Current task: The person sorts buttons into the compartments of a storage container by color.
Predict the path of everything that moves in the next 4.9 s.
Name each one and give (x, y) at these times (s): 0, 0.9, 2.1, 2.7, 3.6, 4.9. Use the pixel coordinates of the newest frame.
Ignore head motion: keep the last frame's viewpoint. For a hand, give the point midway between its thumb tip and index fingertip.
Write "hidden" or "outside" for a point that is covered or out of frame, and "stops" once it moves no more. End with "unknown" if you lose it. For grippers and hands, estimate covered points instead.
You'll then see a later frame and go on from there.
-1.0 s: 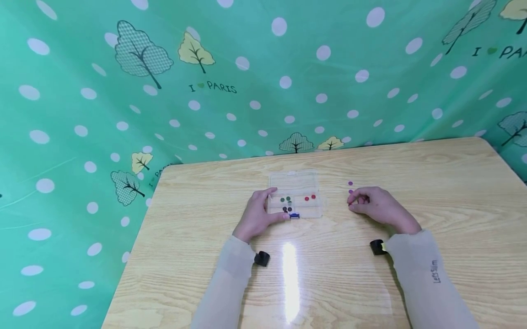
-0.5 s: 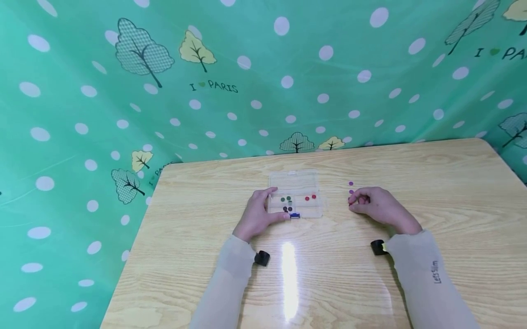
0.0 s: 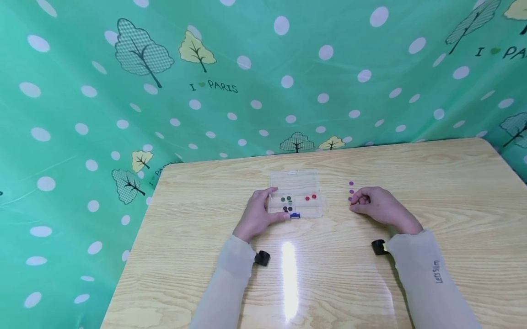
right hand: (349, 207) (351, 208) (349, 203) (344, 198) (335, 195) (316, 196)

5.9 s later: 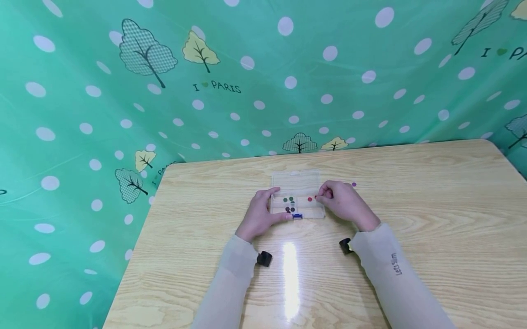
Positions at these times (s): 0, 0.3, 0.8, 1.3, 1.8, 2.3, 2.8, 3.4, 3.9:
right hand: (317, 200) (317, 200) (318, 199) (322, 197) (328, 194) (336, 189) (342, 188) (349, 187) (351, 195)

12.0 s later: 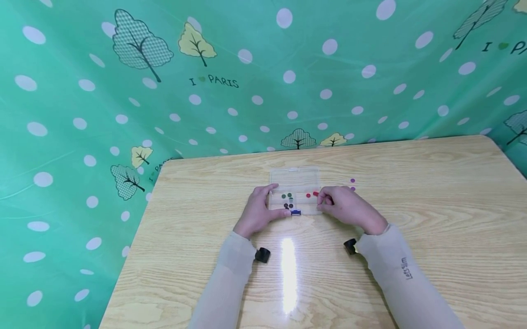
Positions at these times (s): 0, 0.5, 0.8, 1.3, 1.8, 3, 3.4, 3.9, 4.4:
right hand: (318, 208) (318, 208) (317, 207) (319, 203) (323, 199) (329, 191) (331, 190) (334, 186) (338, 186)

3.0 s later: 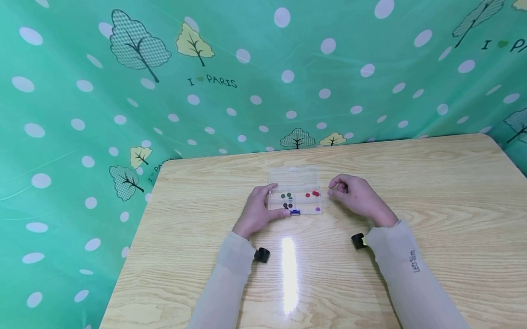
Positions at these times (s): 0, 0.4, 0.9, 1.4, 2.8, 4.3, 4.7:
right hand: (329, 191) (330, 189) (333, 185) (337, 185) (349, 188) stops

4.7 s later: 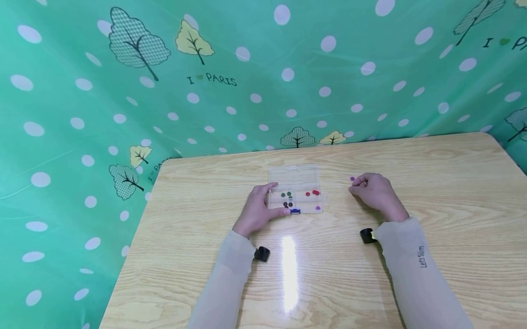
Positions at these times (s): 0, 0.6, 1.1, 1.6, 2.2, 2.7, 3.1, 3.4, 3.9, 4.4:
purple button: hidden hidden hidden hidden hidden (344, 185) (342, 186) (340, 186) (334, 187) (329, 189)
right hand: (351, 189) (351, 189) (349, 188) (348, 187) (347, 186) (346, 185) (344, 185) (343, 185) (337, 187) (331, 189)

